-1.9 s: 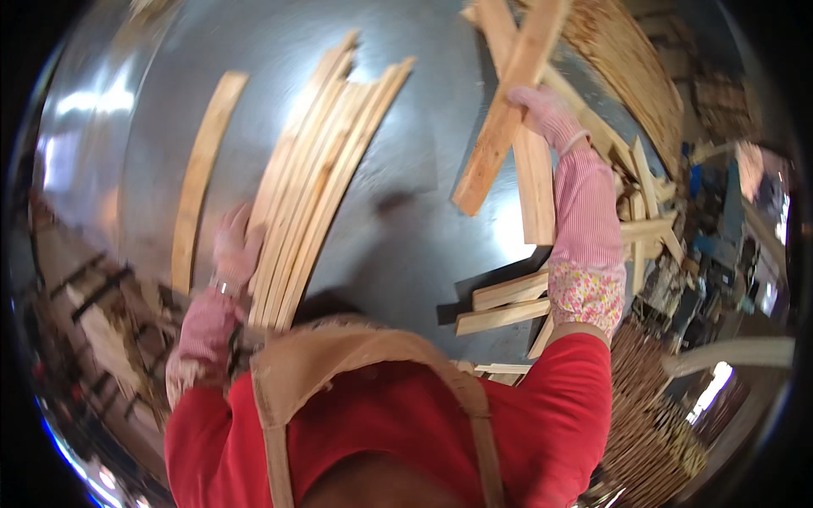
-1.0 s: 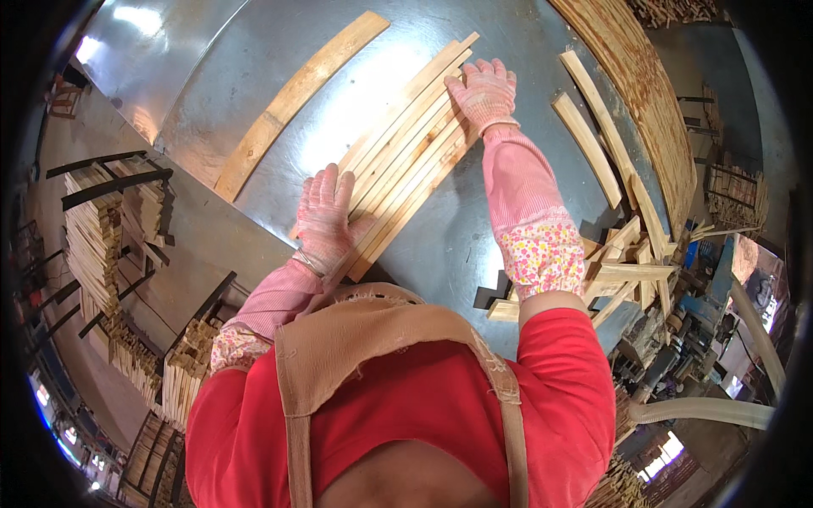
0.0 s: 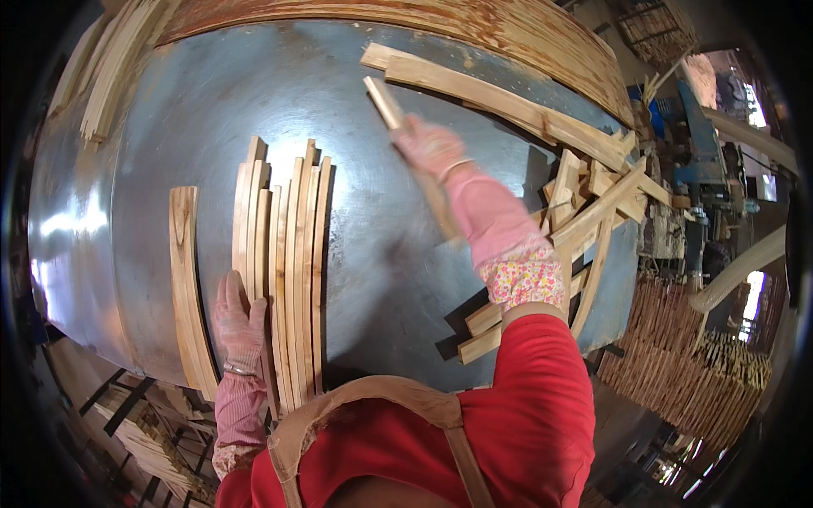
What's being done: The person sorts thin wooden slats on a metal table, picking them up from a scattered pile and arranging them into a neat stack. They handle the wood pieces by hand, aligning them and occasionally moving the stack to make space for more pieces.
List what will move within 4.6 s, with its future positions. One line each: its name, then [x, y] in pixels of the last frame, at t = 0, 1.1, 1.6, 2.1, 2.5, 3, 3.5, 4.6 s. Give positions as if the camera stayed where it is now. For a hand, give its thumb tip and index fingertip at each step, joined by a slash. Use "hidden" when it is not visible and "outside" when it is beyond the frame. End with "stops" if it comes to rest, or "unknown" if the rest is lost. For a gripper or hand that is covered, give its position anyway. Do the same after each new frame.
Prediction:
pale wooden slat: [413, 159] [407, 181] [364, 291] [322, 290] [322, 290] hidden hidden hidden
broad pale wooden slat: hidden [390, 125] [347, 261] [269, 283] [275, 261] [310, 263] [277, 364] [316, 506]
pale wooden slat: [489, 99] [489, 99] [489, 99] [430, 145] [438, 147] [336, 278] stops
left hand: [262, 298]/[229, 272] [284, 298]/[247, 265] [373, 323]/[351, 273] [245, 336]/[293, 300] [262, 314]/[284, 295] [321, 322]/[318, 291] [262, 390]/[233, 357] outside
right hand: [393, 140]/[408, 128] [383, 159]/[398, 128] [370, 201]/[371, 196] [342, 218]/[365, 203] [400, 191]/[445, 173] [355, 294]/[353, 279] [397, 210]/[398, 163] [345, 199]/[366, 189]

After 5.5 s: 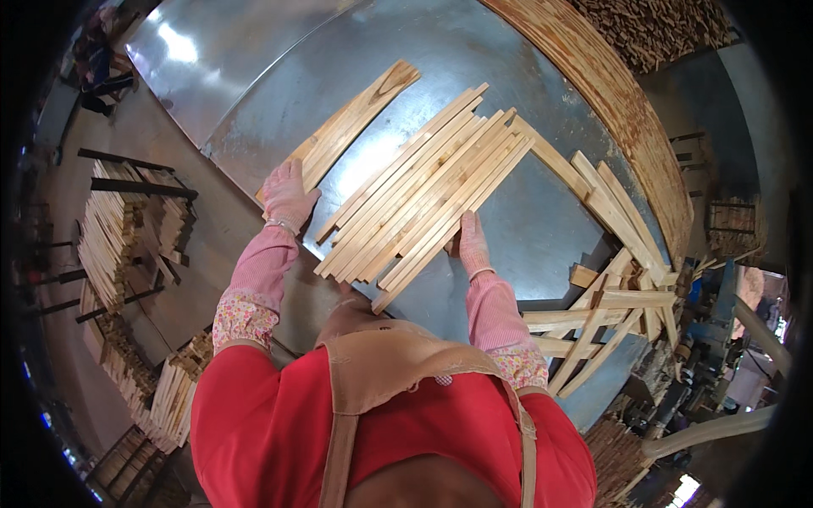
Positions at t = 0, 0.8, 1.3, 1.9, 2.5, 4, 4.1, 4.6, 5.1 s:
wide slat with dark grain: [346, 130] [525, 175] [578, 216] [639, 138] stops
long pale wooden slat: [559, 165] [559, 165] [604, 147] [612, 120] [480, 194] [436, 156] [436, 156] hidden hidden
tan wooden slat: hidden [578, 187] [578, 187] [569, 178] [559, 191] [561, 193] [561, 193] [532, 182] [534, 211]
pale wooden slat: hidden hidden hidden [633, 260] [633, 260] [531, 203] [516, 190] [458, 155] [454, 167]
left hand: [316, 190]/[297, 163] [529, 199]/[513, 196] [543, 148]/[548, 122] [563, 137]/[554, 111] [415, 263]/[419, 238] [521, 224]/[510, 221] [514, 212]/[501, 219] [419, 206]/[409, 184] [425, 214]/[426, 176]
right hand: [467, 209]/[463, 205] [515, 226]/[514, 215] [559, 255]/[562, 247] [570, 199]/[585, 181] [519, 211]/[540, 198] [504, 247]/[525, 229] [525, 228]/[546, 214] [542, 176]/[520, 178] [535, 218]/[521, 200]

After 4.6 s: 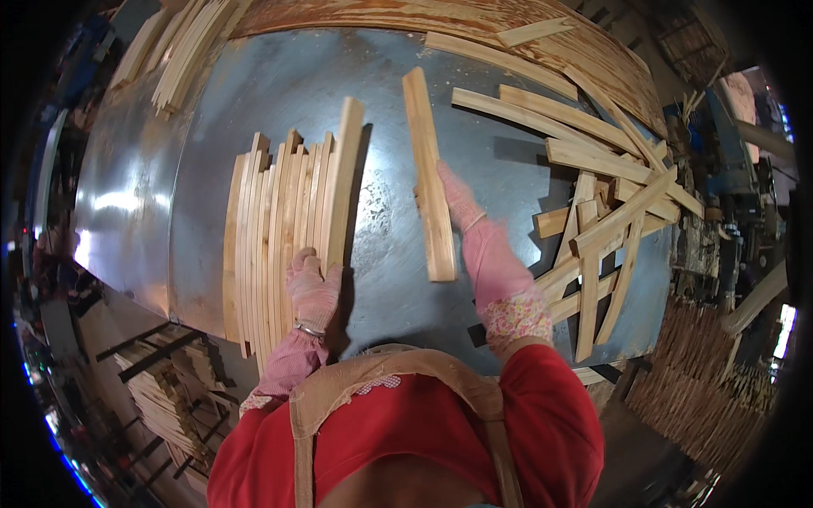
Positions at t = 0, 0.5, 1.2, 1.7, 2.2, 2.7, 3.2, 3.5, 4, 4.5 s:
tan wooden slat: [429, 174] [445, 206] [345, 222] [345, 222] [345, 222] [345, 222] [345, 222] [345, 222] hidden hidden
pale wooden slat: [339, 203] [346, 215] [325, 249] hidden hidden hidden hidden hidden hidden hidden
pale wooden slat: [600, 161] [600, 161] [600, 161] [511, 160] [477, 190] [464, 181] [385, 69] [271, 46] [275, 57] [275, 57]
pale wooden slat: [625, 212] [625, 212] [625, 212] [625, 212] [637, 217] [489, 207] hidden hidden hidden hidden
tan wooden slat: [617, 115] [617, 115] [617, 115] [617, 115] [617, 115] [617, 115] [568, 89] [556, 91] [403, 184] [350, 209]
left hand: [337, 271]/[317, 257] [345, 275]/[323, 243] [234, 290]/[215, 279] [324, 246]/[307, 212] [429, 241]/[434, 251] [428, 275]/[423, 257] [356, 185]/[350, 169] [240, 110]/[230, 106] [383, 184]/[384, 157] [399, 256]/[399, 225]
right hand: [436, 160]/[420, 175] [449, 213]/[427, 201] [455, 225]/[444, 231] [497, 143]/[499, 148] [590, 235]/[615, 243] [456, 259]/[462, 239] [550, 108]/[563, 99] [555, 160]/[578, 140] [378, 290]/[387, 285] [529, 247]/[559, 237]

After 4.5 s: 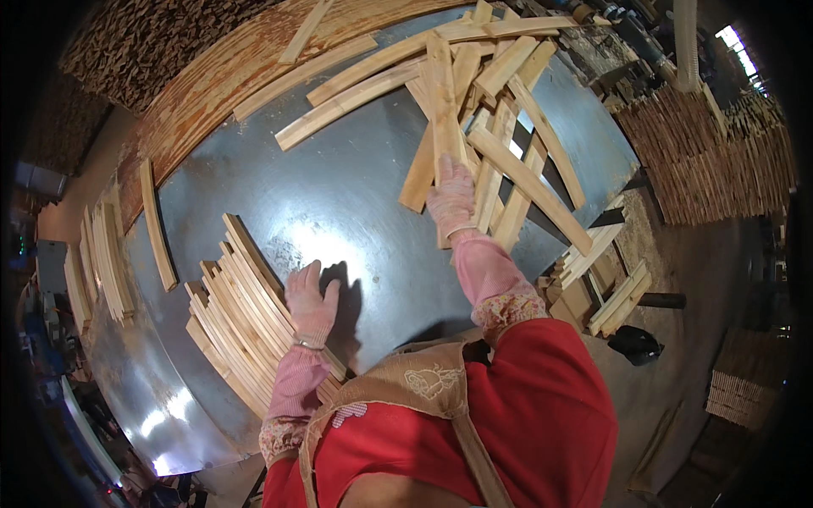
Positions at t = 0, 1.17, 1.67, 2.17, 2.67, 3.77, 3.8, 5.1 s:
pale wooden slat: [445, 133] [350, 218] [338, 233] [372, 221] [361, 237] [331, 245] [333, 245] [314, 220]
pale wooden slat: [533, 188] [533, 188] [504, 151] [383, 229] hidden [344, 243] [347, 243] [332, 213]
yellowish wooden slat: [521, 197] [521, 197] [521, 197] [521, 197] [498, 235] [573, 224] [560, 218] hidden
left hand: [334, 285]/[315, 263] [366, 305]/[353, 292] [362, 303]/[358, 301] [389, 312]/[372, 287] [359, 300]/[373, 288] [340, 313]/[369, 290] [341, 312]/[369, 288] [359, 315]/[366, 301]
right hand: [429, 187]/[446, 156] [368, 262]/[355, 240] [533, 212]/[537, 197] [469, 214]/[478, 202] [509, 208]/[505, 205] [578, 209]/[587, 215] [567, 203]/[580, 206] [337, 97]/[321, 75]

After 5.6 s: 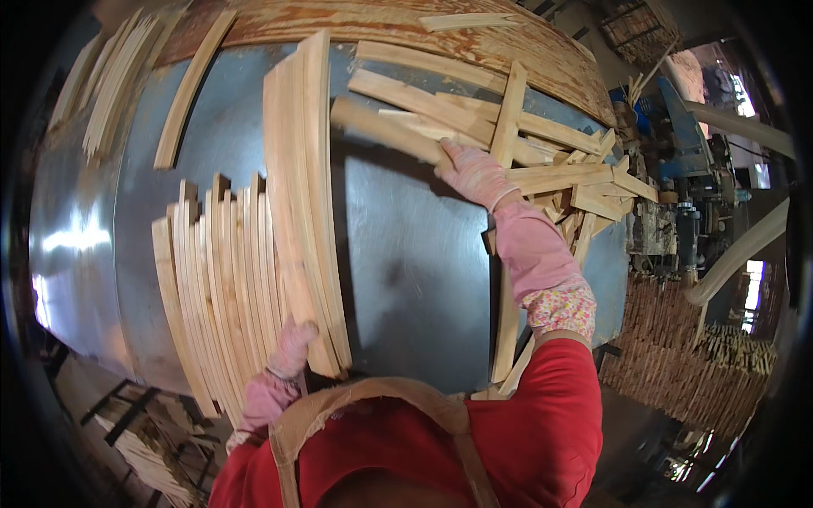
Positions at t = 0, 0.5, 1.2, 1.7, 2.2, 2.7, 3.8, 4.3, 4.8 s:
pale wooden slat: [295, 210] [332, 243] [253, 70] [225, 70] [210, 82] stops
pale wooden slat: [320, 203] [348, 253] [258, 66] [233, 68] [226, 88] [226, 88] hidden hidden hidden
tan wooden slat: [406, 137] [417, 219] [293, 267] [293, 267] [293, 267] [293, 267] [293, 267] hidden hidden
tan wooden slat: hidden hidden [426, 105] [431, 107] [438, 117] [386, 242] [325, 285] [302, 290] hidden
tan wooden slat: hidden hidden hidden hidden [503, 233] [466, 204] [353, 261] [317, 271] [267, 156]
yellowish slat with knot: [508, 117] [508, 117] [508, 117] [508, 117] [470, 209] [447, 199] [413, 235] [411, 228] [298, 283]
left hand: [310, 327]/[321, 301] [307, 313]/[350, 311] [242, 143]/[216, 123] [215, 133]/[190, 117] [328, 218]/[311, 173] [362, 288]/[360, 281] [329, 389]/[302, 363] [310, 360]/[301, 340] [246, 236]/[232, 218]
right hand: [443, 175]/[446, 148] [436, 177]/[426, 186] [426, 145]/[444, 120] [454, 136]/[468, 108] [432, 231]/[442, 176] [400, 239]/[433, 213] [350, 300]/[354, 281] [389, 267]/[418, 240] [326, 331]/[329, 300]

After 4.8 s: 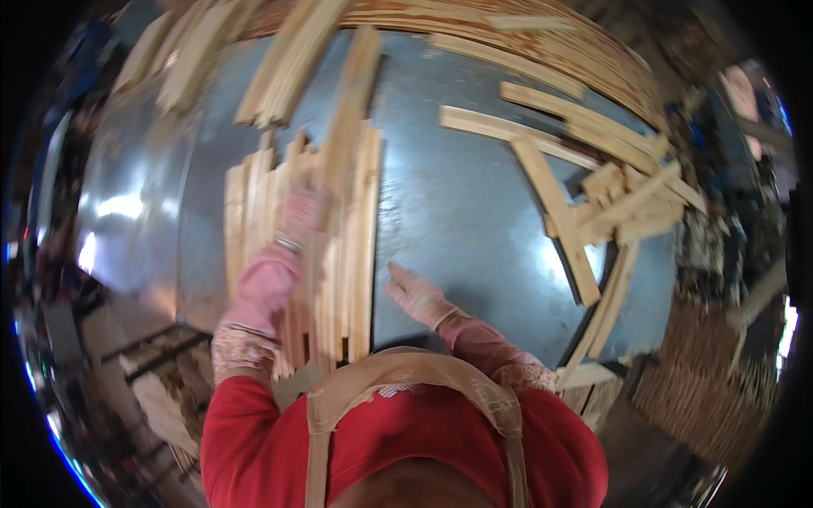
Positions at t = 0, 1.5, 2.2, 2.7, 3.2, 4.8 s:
tan wooden slat: [346, 127] [308, 69] stops
long tan wooden slat: [559, 218] [389, 197] [331, 55] [332, 44] [331, 61] [331, 61]
pair of wooden slats: hidden [506, 128] [503, 102] [500, 99] [477, 151] [386, 186]
left hand: [322, 191]/[309, 175] [371, 219]/[390, 222] [318, 85]/[301, 62] [308, 90]/[299, 66] [407, 143]/[392, 113] [400, 295]/[383, 261]
right hand: [385, 289]/[392, 262] [368, 220]/[367, 213] [478, 144]/[489, 113] [502, 143]/[512, 103] [490, 169]/[492, 148] [495, 134]/[485, 144]

